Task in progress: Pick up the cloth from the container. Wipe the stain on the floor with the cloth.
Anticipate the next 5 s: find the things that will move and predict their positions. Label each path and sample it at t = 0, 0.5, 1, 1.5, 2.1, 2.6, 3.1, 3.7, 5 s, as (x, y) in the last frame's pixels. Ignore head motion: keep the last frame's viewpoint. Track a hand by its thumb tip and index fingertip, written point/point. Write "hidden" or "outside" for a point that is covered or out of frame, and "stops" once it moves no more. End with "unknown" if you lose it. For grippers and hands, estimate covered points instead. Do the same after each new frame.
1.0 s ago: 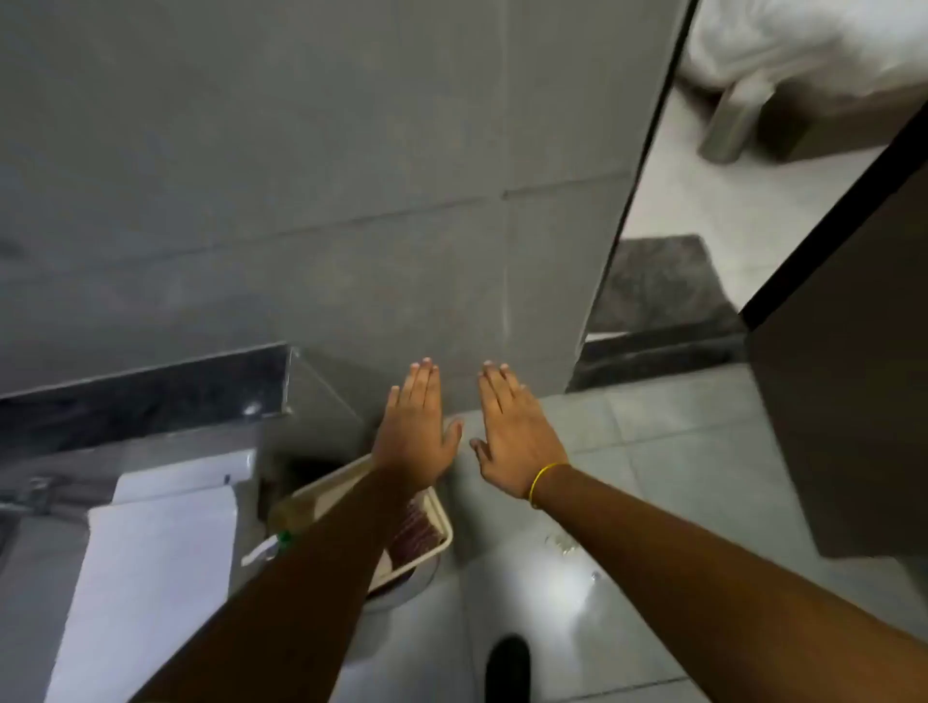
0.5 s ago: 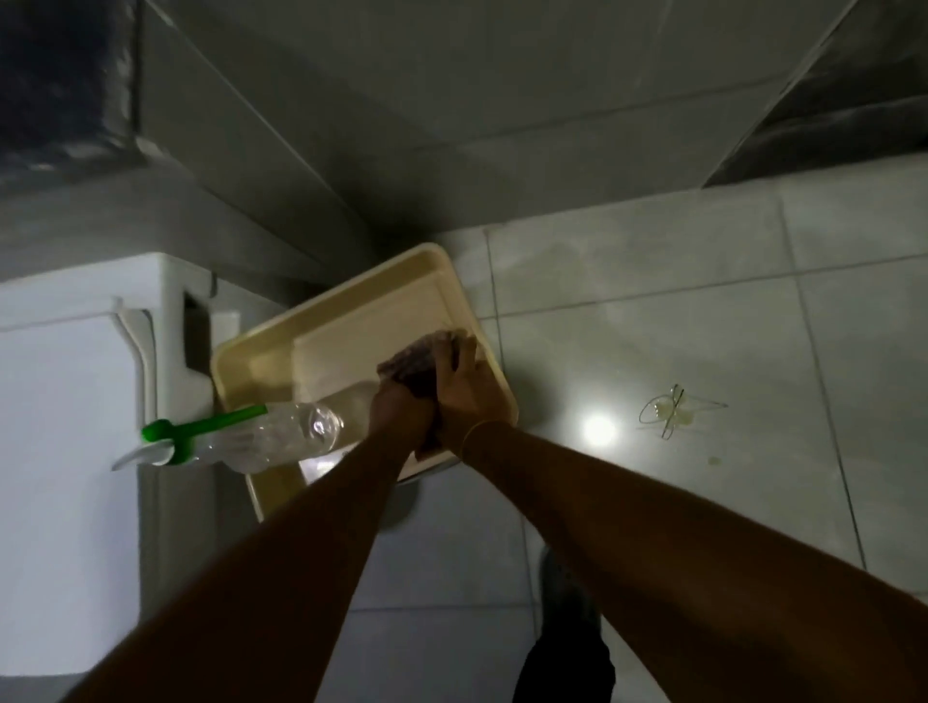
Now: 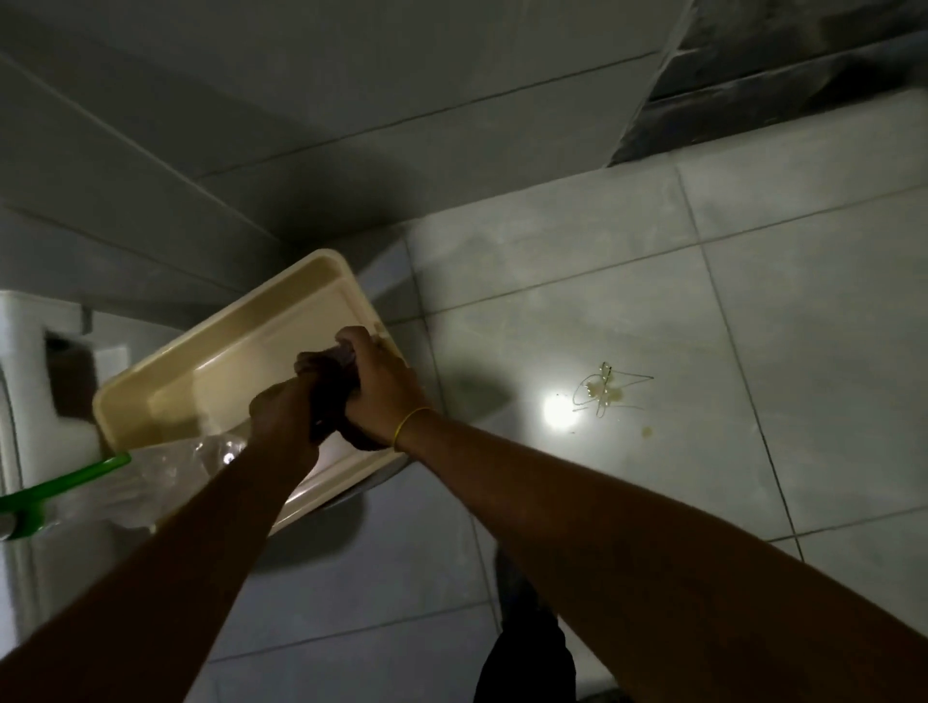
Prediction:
red checked cloth: (331, 388) (625, 395) (640, 448) (634, 405) (617, 452) (610, 402) (598, 431) (576, 461) (584, 478)
left hand: (324, 377)/(328, 375) (603, 399)/(604, 385) (572, 447)/(548, 415) (568, 448)/(536, 415) (562, 448)/(537, 415) (563, 448)/(536, 415) (566, 448)/(537, 415) (569, 451)/(535, 415) (579, 476)/(566, 479)
right hand: (344, 401)/(340, 339) (651, 408)/(652, 368) (616, 456)/(646, 426) (608, 420)/(630, 390) (596, 464)/(614, 426) (585, 413)/(606, 380) (575, 439)/(587, 400) (559, 485)/(570, 444) (588, 482)/(587, 478)

